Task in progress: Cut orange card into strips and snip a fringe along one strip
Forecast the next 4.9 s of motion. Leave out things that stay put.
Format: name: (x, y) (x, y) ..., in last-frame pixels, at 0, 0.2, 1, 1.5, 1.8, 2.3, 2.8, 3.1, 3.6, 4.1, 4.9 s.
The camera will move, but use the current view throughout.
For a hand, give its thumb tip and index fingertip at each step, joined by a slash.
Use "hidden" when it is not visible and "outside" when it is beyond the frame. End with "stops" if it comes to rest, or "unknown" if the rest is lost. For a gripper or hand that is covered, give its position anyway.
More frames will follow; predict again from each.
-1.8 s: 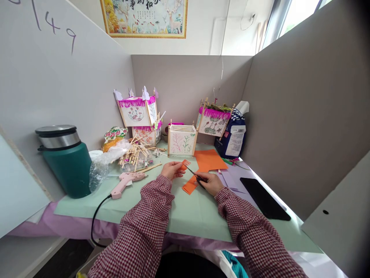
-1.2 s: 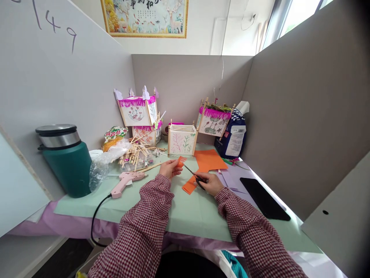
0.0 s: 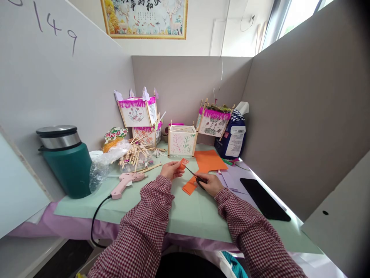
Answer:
black-handled scissors: (195, 175) (195, 175) (195, 176) (197, 172) (204, 167) (194, 175) (203, 175) (192, 181) (197, 170) (194, 176) (196, 175)
fringed orange card strip: (182, 164) (183, 166) (183, 166) (181, 162) (180, 160) (175, 158) (174, 158) (170, 157) (176, 157) (182, 161) (185, 164)
left hand: (181, 163)/(180, 164) (182, 164)/(182, 165) (183, 164)/(182, 165) (179, 160)/(178, 160) (178, 159)/(177, 160) (174, 158)/(173, 159) (172, 157)/(171, 159) (168, 157)/(167, 158) (177, 157)/(176, 159) (184, 162)/(182, 164) (187, 165)/(185, 166)
right hand: (198, 182)/(193, 174) (197, 182)/(193, 174) (199, 182)/(194, 174) (201, 179)/(197, 172) (206, 173)/(203, 164) (198, 182)/(194, 171) (203, 179)/(203, 171) (198, 186)/(194, 176) (197, 179)/(197, 171) (194, 186)/(193, 175) (195, 183)/(193, 173)

